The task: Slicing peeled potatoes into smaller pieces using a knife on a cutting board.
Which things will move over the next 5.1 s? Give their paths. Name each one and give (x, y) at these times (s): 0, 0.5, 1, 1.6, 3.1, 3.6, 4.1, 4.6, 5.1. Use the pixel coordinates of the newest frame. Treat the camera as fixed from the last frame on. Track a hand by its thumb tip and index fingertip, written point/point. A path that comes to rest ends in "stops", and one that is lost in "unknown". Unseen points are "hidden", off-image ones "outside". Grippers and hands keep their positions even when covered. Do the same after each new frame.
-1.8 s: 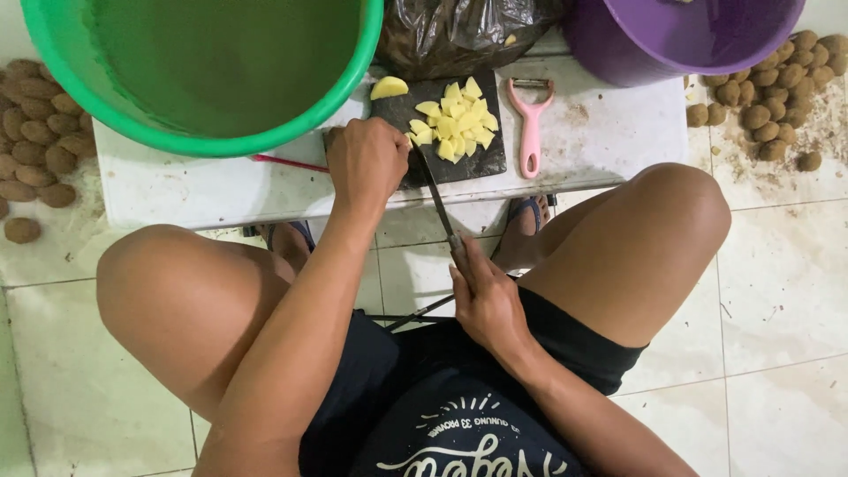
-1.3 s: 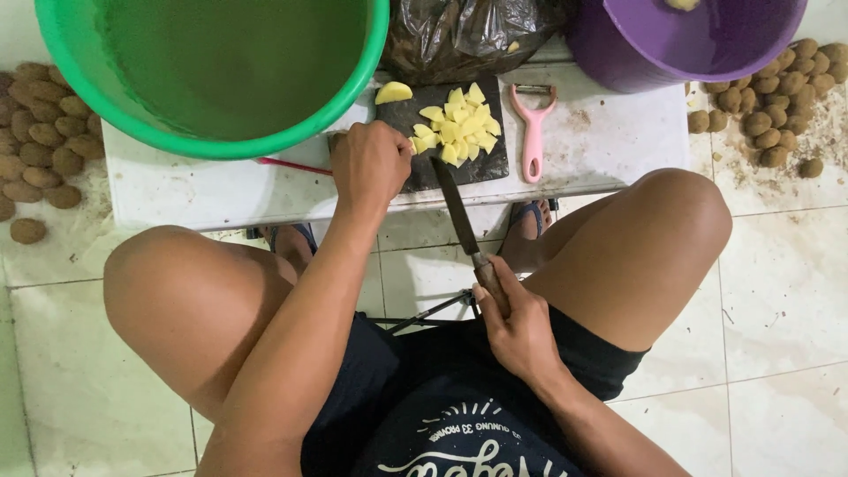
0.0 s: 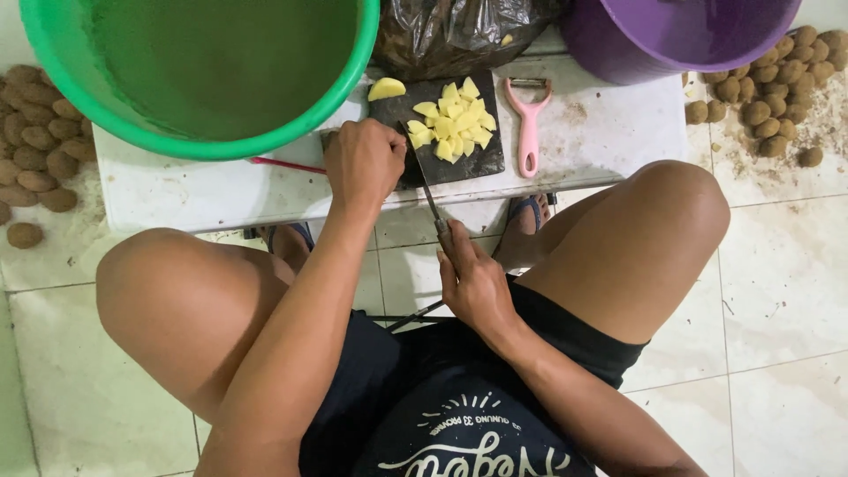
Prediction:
kitchen knife: (433, 209) (453, 237) (442, 220) (433, 213) (437, 218) (440, 217) (444, 223) (437, 221) (435, 215)
left hand: (383, 140)/(391, 166) (383, 139)/(391, 168) (390, 140)/(396, 155) (390, 138)/(393, 146) (392, 140)/(392, 158) stops
right hand: (444, 253)/(448, 216) (460, 282)/(471, 243) (455, 271)/(463, 228) (440, 260)/(448, 222) (443, 268)/(449, 231) (447, 265)/(456, 228) (453, 274)/(463, 233) (444, 266)/(450, 229) (443, 263)/(448, 225)

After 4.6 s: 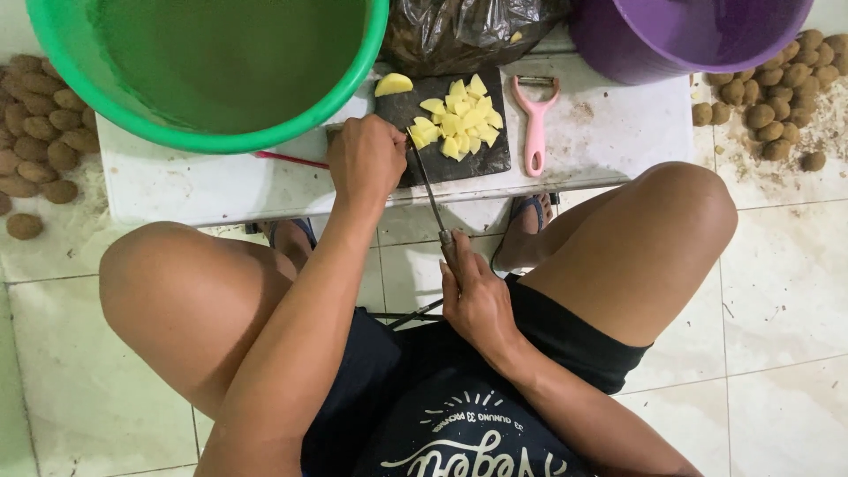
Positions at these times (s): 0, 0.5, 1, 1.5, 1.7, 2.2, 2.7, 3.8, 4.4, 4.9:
left hand: (391, 137)/(394, 150) (391, 139)/(396, 155) (402, 142)/(382, 142) (402, 142)/(390, 146) (396, 137)/(393, 155) (397, 143)/(389, 151) (406, 145)/(388, 145) (402, 140)/(392, 150) (386, 145)/(391, 149) (385, 143)/(392, 150)

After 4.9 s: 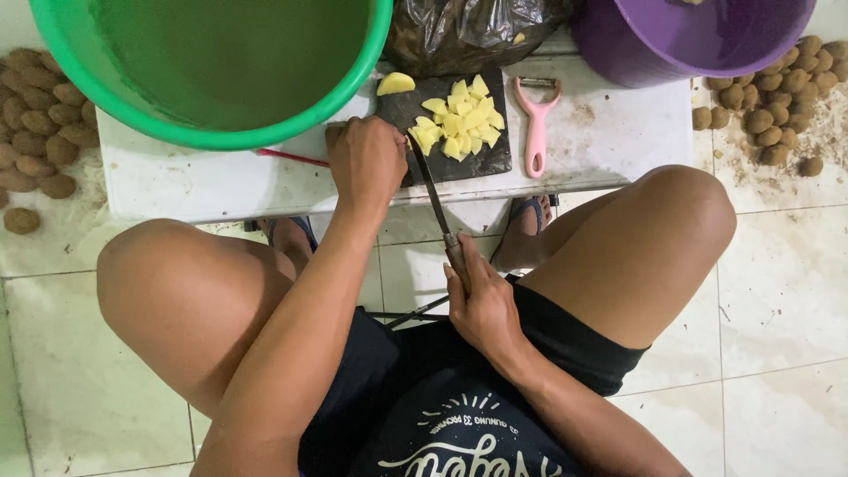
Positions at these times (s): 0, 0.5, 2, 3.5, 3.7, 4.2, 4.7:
kitchen knife: (443, 221) (439, 215) (447, 226) (439, 220) (447, 232) (440, 225) (461, 205)
left hand: (389, 143)/(395, 149) (390, 143)/(395, 149) (408, 140)/(393, 150) (401, 136)/(395, 158) (398, 139)/(398, 157) (388, 141)/(391, 122) (392, 132)/(385, 93)
right hand: (447, 270)/(456, 229) (443, 262)/(453, 225) (453, 273)/(465, 231) (444, 264)/(453, 224) (452, 281)/(464, 241) (449, 268)/(455, 230) (465, 252)/(476, 210)

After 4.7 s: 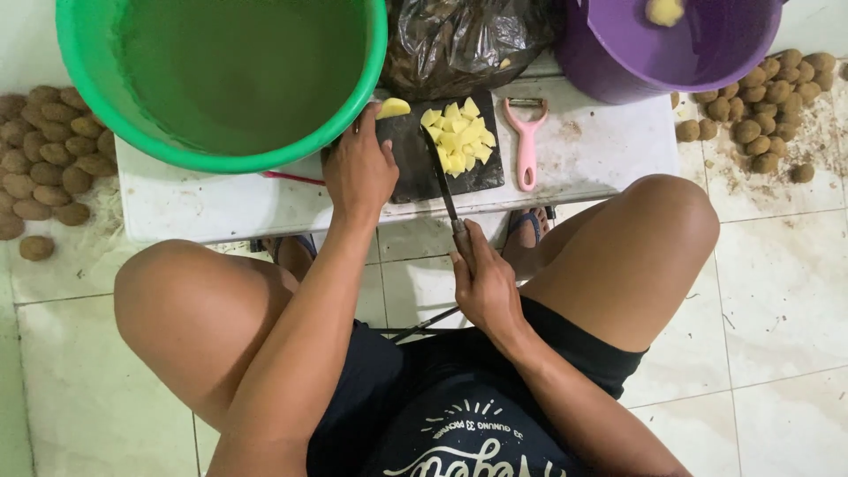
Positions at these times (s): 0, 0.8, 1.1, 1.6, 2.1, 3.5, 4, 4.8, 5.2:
kitchen knife: (452, 212) (451, 217) (450, 220) (450, 220) (444, 219) (442, 217) (435, 221) (449, 211) (440, 213)
peeled potato wedge: (392, 109) (403, 135) (408, 138) (382, 106) stops
left hand: (385, 146)/(377, 110) (410, 156)/(396, 119) (400, 148)/(411, 127) (412, 173)/(412, 172) (413, 168)/(412, 151) (408, 169)/(404, 165) (413, 154)/(396, 174) (406, 166)/(405, 157) (402, 166)/(408, 158)
right hand: (457, 257)/(467, 216) (458, 263)/(469, 227) (457, 267)/(468, 233) (454, 264)/(466, 231) (451, 264)/(460, 230) (447, 260)/(458, 223) (439, 266)/(450, 231) (451, 244)/(459, 232) (440, 245)/(448, 237)

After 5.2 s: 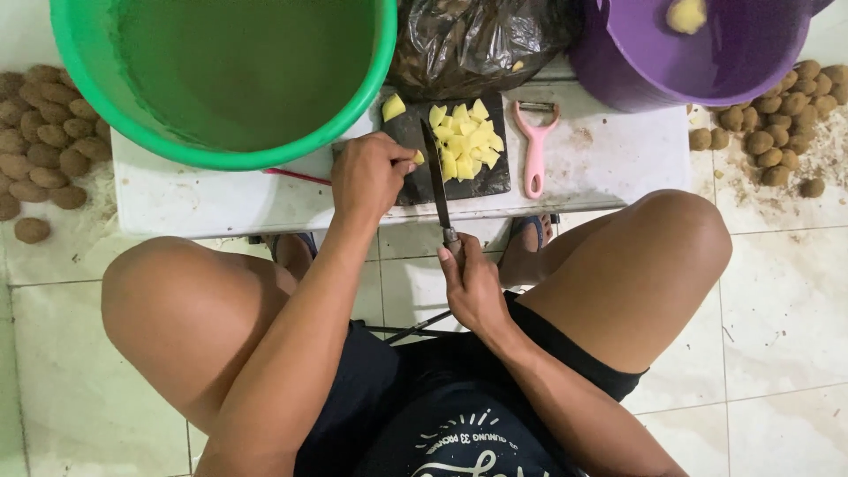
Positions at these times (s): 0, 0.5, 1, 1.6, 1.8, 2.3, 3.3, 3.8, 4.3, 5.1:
kitchen knife: (444, 216) (441, 215) (440, 217) (439, 210) (439, 210) (442, 220) (442, 221) (451, 224) (451, 248) (448, 234)
right hand: (443, 249)/(451, 240) (440, 246)/(448, 237) (438, 250)/(447, 240) (438, 237)/(447, 233) (440, 238)/(447, 235) (444, 250)/(447, 245) (442, 249)/(448, 248) (452, 255)/(456, 250) (451, 279)/(457, 282) (449, 266)/(454, 263)

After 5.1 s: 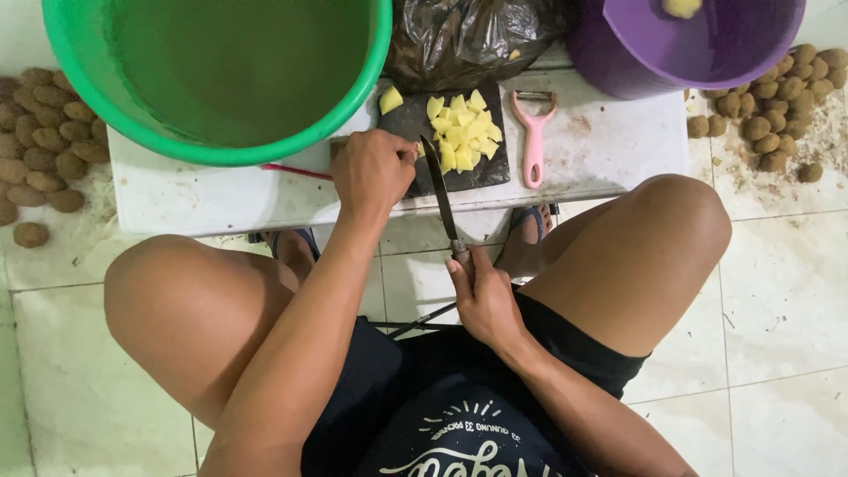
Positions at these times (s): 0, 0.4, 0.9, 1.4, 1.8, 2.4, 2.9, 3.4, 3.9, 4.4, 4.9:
kitchen knife: (450, 229) (447, 230) (440, 217) (461, 250) (449, 233) (442, 222) (454, 243) (454, 236) (449, 228) (460, 248) (451, 231)
right hand: (452, 261)/(456, 258) (443, 262)/(454, 252) (438, 245)/(449, 238) (471, 276)/(466, 298) (450, 263)/(456, 262) (438, 254)/(448, 245) (456, 274)/(462, 284) (456, 265)/(461, 270) (454, 253)/(451, 268) (471, 271)/(469, 299) (453, 261)/(458, 272)

